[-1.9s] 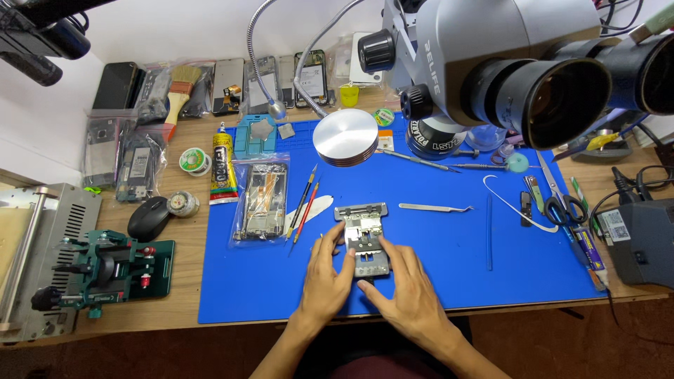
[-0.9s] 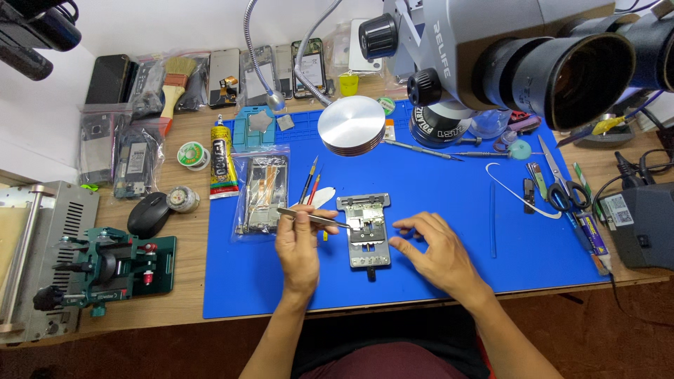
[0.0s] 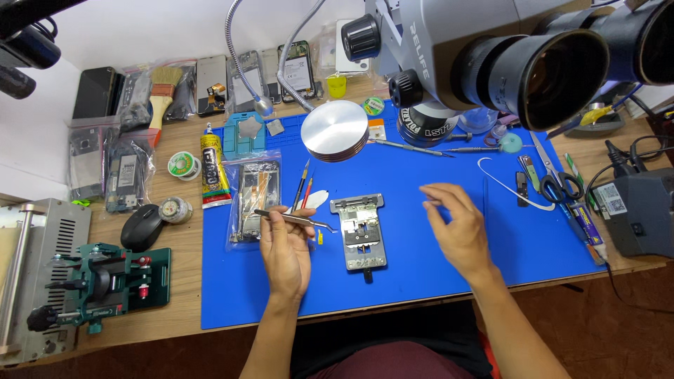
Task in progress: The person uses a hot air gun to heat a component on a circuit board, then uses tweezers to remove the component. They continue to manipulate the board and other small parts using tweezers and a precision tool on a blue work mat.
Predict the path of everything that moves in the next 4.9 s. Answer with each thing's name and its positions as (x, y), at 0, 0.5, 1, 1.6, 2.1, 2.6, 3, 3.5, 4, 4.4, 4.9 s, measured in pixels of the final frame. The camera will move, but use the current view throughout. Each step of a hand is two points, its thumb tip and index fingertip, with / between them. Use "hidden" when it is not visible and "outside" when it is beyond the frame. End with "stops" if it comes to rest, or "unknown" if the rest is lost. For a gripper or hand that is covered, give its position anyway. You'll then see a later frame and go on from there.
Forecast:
curved metal tweezers: (295, 219) (301, 220) (304, 224) (330, 217) (337, 218) (337, 219) (336, 220) (338, 221) (338, 220) (333, 221) (322, 221)
black and teal hot air gun: hidden outside outside (578, 230) (459, 199) (454, 197) (451, 199) stops
left hand: (271, 215)/(284, 209) (304, 221)/(299, 211) (308, 226)/(293, 202) (338, 224)/(330, 203) (343, 223)/(341, 213) (344, 221)/(345, 214) (342, 223)/(344, 216) (345, 224)/(346, 217) (343, 224)/(345, 218) (339, 223)/(339, 217) (330, 223)/(331, 215)
right hand: (427, 202)/(421, 191) outside outside (567, 210)/(616, 201) (440, 181)/(457, 184) (435, 183)/(452, 187) (432, 184)/(449, 189) (429, 183)/(445, 188) stops

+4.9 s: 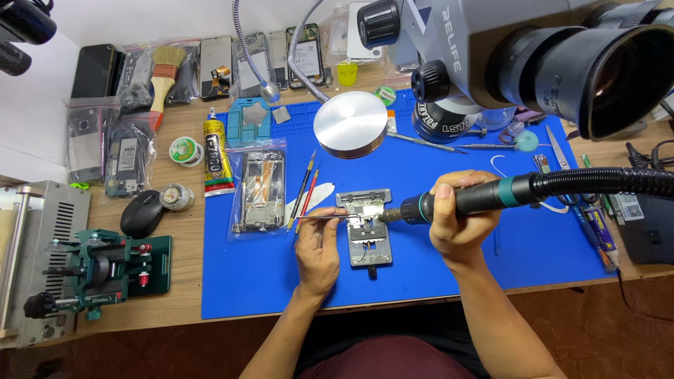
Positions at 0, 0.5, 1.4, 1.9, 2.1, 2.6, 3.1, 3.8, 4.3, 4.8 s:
curved metal tweezers: (327, 217) (339, 219) stops
left hand: (335, 219)/(337, 210) (348, 223)/(345, 212) (351, 223)/(352, 217) (353, 224)/(354, 217) (354, 224)/(355, 216) (352, 223)/(350, 213) stops

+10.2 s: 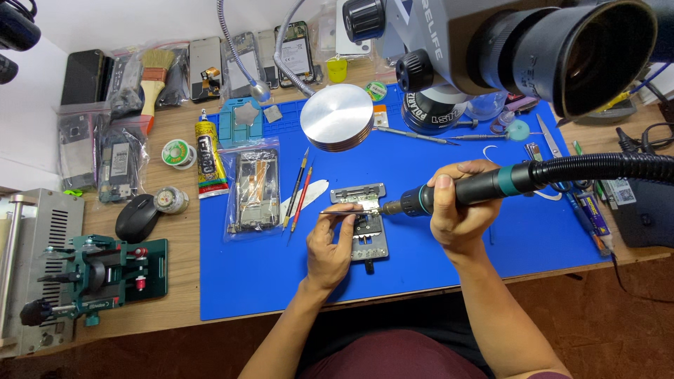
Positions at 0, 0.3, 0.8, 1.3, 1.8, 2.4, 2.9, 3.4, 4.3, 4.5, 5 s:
left hand: (352, 216)/(353, 205) (352, 216)/(353, 205) (353, 216)/(353, 205) (351, 215)/(352, 205) (350, 214)/(351, 205) (350, 214)/(351, 204) (349, 213)/(349, 203) (340, 207)/(348, 202) (327, 203)/(340, 203) stops

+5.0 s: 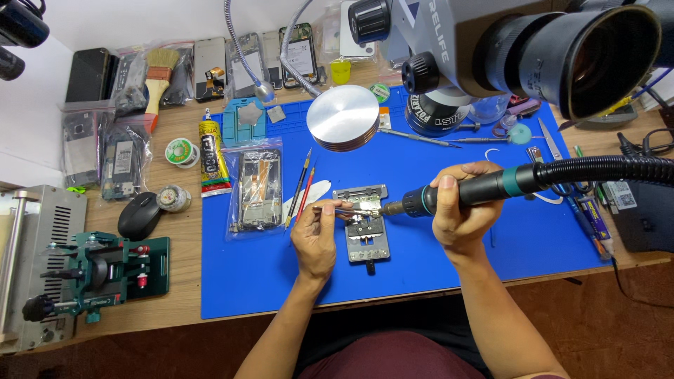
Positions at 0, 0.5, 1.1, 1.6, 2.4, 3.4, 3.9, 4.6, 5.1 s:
left hand: (329, 204)/(341, 203) (329, 204)/(342, 203) (324, 203)/(337, 201) (330, 206)/(340, 201) (335, 209)/(345, 201) (338, 211)/(348, 201) (341, 212)/(350, 201) (333, 208)/(343, 198) (327, 207)/(338, 197)

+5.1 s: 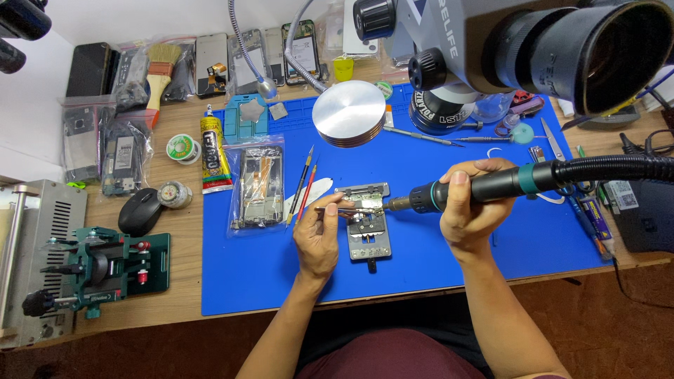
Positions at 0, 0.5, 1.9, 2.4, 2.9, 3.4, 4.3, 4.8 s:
curved metal tweezers: (344, 210) (322, 215) (294, 222) (303, 227) (435, 201) (453, 200) (447, 200) (431, 222)
metal clamp fixture with circuit board: (366, 222) (366, 222) (366, 222) (366, 222) (366, 222) (364, 222) (388, 217) (388, 217)
black and teal hot air gun: (480, 187) (499, 192) hidden hidden hidden hidden hidden hidden
small silver shield cover: (369, 203) (364, 220) (320, 239) (320, 239) hidden hidden hidden hidden
left hand: (330, 205)/(341, 194) (301, 211)/(316, 198) (275, 219)/(285, 211) (297, 239)/(303, 228) (371, 247)/(374, 214) (329, 203)/(338, 176) (331, 239)/(332, 223) (322, 235)/(326, 222)
right hand: (459, 169)/(474, 166) (481, 173)/(494, 171) outside/(656, 52) (565, 168)/(547, 185) (432, 205)/(432, 201) (369, 261)/(395, 206) (445, 199)/(449, 188) (430, 223)/(429, 219)

